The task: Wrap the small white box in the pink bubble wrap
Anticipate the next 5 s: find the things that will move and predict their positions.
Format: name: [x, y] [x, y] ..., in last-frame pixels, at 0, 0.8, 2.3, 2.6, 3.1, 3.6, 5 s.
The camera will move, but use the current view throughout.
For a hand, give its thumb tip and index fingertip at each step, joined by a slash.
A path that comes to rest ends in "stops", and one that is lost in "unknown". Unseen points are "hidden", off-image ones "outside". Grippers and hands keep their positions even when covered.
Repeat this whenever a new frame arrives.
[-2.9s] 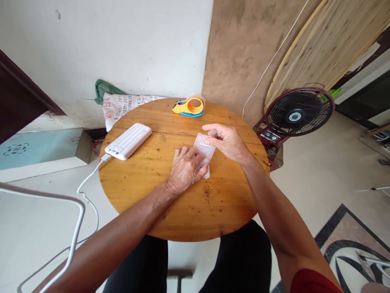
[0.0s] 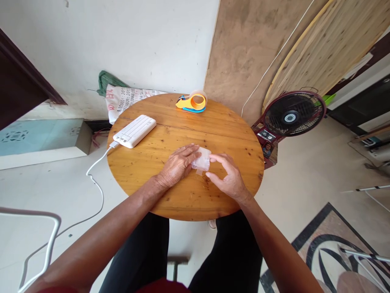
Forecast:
pink bubble wrap sheet: [202, 160] [199, 159] [194, 158] [194, 159] [192, 159] [188, 154] [190, 154]
small white box with red logo: hidden hidden [195, 161] [195, 163] [192, 159] hidden [191, 155]
left hand: [191, 162]/[201, 155] [191, 164]/[199, 154] [200, 157]/[200, 151] [201, 159]/[201, 151] [198, 150]/[197, 151] [190, 141]/[192, 147] [189, 140]/[192, 144]
right hand: [209, 171]/[207, 156] [207, 174]/[199, 161] [203, 152]/[202, 144] [203, 143]/[201, 145] [198, 149]/[192, 151] [190, 158]/[187, 149] [193, 159]/[189, 151]

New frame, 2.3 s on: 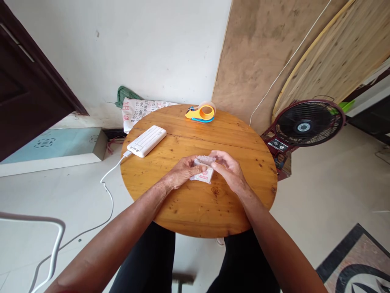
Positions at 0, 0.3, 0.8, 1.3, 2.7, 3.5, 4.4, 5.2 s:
small white box with red logo: [204, 173] [203, 175] [201, 171] hidden [200, 166] stops
left hand: [209, 169]/[209, 163] [210, 171]/[210, 162] [207, 163]/[205, 162] [200, 153]/[201, 158] [198, 152]/[201, 155] [199, 159]/[198, 154] [198, 160]/[197, 150] [200, 160]/[198, 150]
right hand: [212, 164]/[211, 155] [212, 155]/[210, 157] [207, 161]/[201, 163] [199, 170]/[196, 161] [201, 171]/[198, 162] [203, 172]/[200, 161] [203, 172]/[205, 155] [203, 172]/[204, 156]

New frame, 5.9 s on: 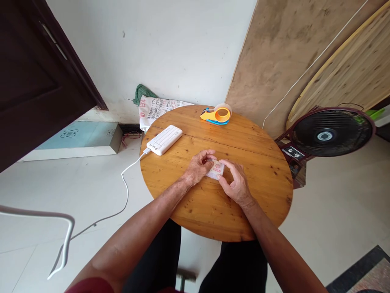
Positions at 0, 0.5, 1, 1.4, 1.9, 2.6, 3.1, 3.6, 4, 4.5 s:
right hand: [220, 175]/[220, 161] [219, 175]/[222, 160] [219, 175]/[221, 160] [218, 174]/[215, 161] [234, 168]/[235, 156] [224, 171]/[219, 161] [229, 169]/[221, 160] [232, 167]/[225, 163] [233, 166]/[226, 163] [235, 163]/[229, 161]

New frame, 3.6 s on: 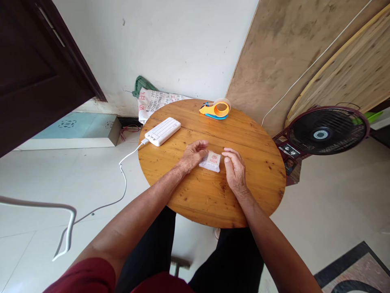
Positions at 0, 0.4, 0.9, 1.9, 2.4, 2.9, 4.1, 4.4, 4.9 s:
pink bubble wrap sheet: [210, 161] [210, 161] [210, 161] [210, 162] [211, 163] [212, 161] [222, 158] [227, 158] [220, 160]
left hand: [210, 152]/[208, 145] [209, 152]/[208, 146] [208, 152]/[207, 147] [212, 153]/[208, 148] [211, 154]/[210, 147] [216, 159]/[213, 147] [223, 175]/[222, 144] [223, 174]/[223, 159] [219, 164]/[218, 152]
right hand: [228, 158]/[222, 155] [228, 158]/[222, 155] [231, 155]/[225, 153] [214, 160]/[216, 156] [215, 157]/[215, 157] [219, 149]/[216, 152] [236, 137]/[235, 140] [244, 133]/[245, 138] [235, 136]/[232, 136]

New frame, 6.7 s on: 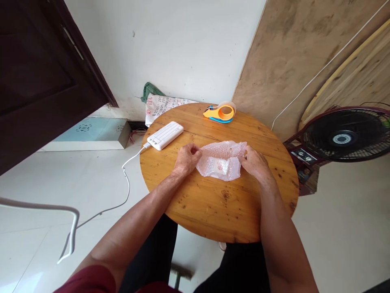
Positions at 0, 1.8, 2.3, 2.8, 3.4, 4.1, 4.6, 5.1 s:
pink bubble wrap sheet: [221, 160] [213, 159] [213, 170] [210, 169] [211, 169] [213, 168] [215, 170] [216, 169]
left hand: [200, 153]/[199, 152] [219, 194]/[226, 199] unknown
right hand: [242, 157]/[242, 154] [243, 157]/[242, 152] [237, 151]/[233, 147] [235, 151]/[232, 152] [241, 153]/[239, 156] [239, 154]/[238, 155] [241, 153]/[239, 155] [242, 155]/[244, 151]

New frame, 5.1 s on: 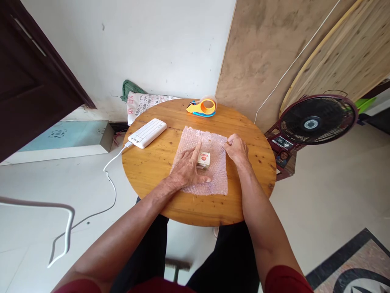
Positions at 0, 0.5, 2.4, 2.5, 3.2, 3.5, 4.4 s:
pink bubble wrap sheet: [202, 161] [197, 161] [190, 153] [190, 151] [198, 157] stops
left hand: [207, 180]/[200, 143] [206, 175]/[198, 142] [208, 174]/[205, 155] [208, 171]/[207, 155] [206, 175]/[202, 153] [206, 174]/[200, 154] [206, 183]/[207, 166]
right hand: [225, 145]/[227, 142] [216, 147]/[214, 147] [183, 178]/[173, 175] [169, 175]/[169, 172] [208, 149]/[210, 144] stops

